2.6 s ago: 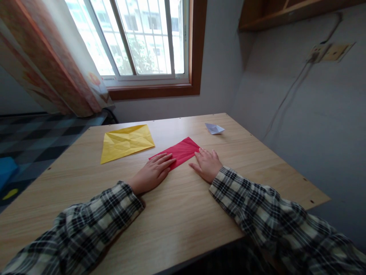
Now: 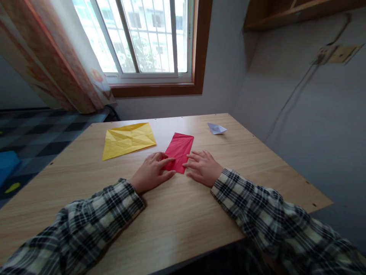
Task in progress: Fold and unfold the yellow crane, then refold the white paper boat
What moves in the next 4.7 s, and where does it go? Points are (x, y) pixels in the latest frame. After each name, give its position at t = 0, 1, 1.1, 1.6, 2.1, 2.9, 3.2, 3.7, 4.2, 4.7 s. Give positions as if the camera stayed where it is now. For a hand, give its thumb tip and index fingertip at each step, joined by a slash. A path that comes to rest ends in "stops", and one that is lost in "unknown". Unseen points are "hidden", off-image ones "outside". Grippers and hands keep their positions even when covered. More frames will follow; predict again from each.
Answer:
red sheet of paper: (178, 151) (177, 150) (179, 151) (180, 154) (176, 159) (179, 156) (178, 156) (177, 157) (180, 154) (182, 152)
left hand: (175, 172)/(175, 160) (174, 172)/(179, 164) (175, 172)/(180, 164) (175, 174)/(181, 170) (175, 176)/(179, 165) (174, 169)/(178, 159) (171, 166)/(173, 150) (171, 166)/(169, 146) (173, 168)/(176, 156) (173, 169)/(178, 159)
right hand: (186, 174)/(183, 166) (193, 163)/(191, 161) (191, 165)/(188, 159) (190, 169)/(188, 166) (188, 178)/(183, 168) (187, 171)/(190, 173) (192, 165)/(190, 167) (197, 159)/(193, 152) (201, 155)/(198, 142) (207, 146)/(207, 138)

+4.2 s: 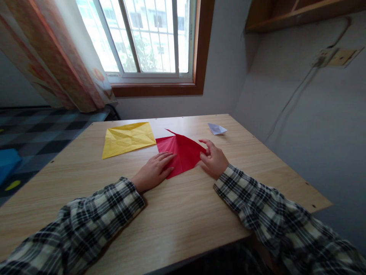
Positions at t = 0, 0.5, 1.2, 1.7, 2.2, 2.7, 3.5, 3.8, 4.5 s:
red sheet of paper: (180, 154) (183, 152) (185, 156) (189, 161) (190, 167) (191, 170) stops
left hand: (174, 167)/(176, 156) (173, 168)/(178, 159) (171, 173)/(183, 170) (171, 180)/(185, 175) (173, 184)/(186, 180) (186, 162)/(189, 156) (190, 169)/(189, 154) (190, 169)/(188, 152) (190, 169)/(187, 151)
right hand: (201, 155)/(198, 142) (208, 146)/(208, 138) (206, 148)/(206, 141) (205, 148)/(206, 138) (206, 149)/(204, 143) (204, 153)/(204, 141) (201, 158)/(196, 148) (203, 160)/(195, 152) (206, 162)/(194, 156)

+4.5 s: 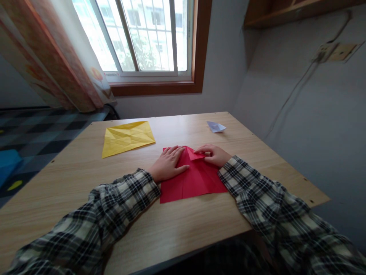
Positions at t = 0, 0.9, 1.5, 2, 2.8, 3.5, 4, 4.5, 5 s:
right hand: (205, 159)/(193, 154) (205, 161)/(193, 157) (204, 163)/(193, 157) (195, 163)/(188, 157) (197, 160)/(195, 162) (200, 155)/(203, 160) (205, 150)/(209, 157) (199, 156)/(194, 147) (196, 162)/(192, 160)

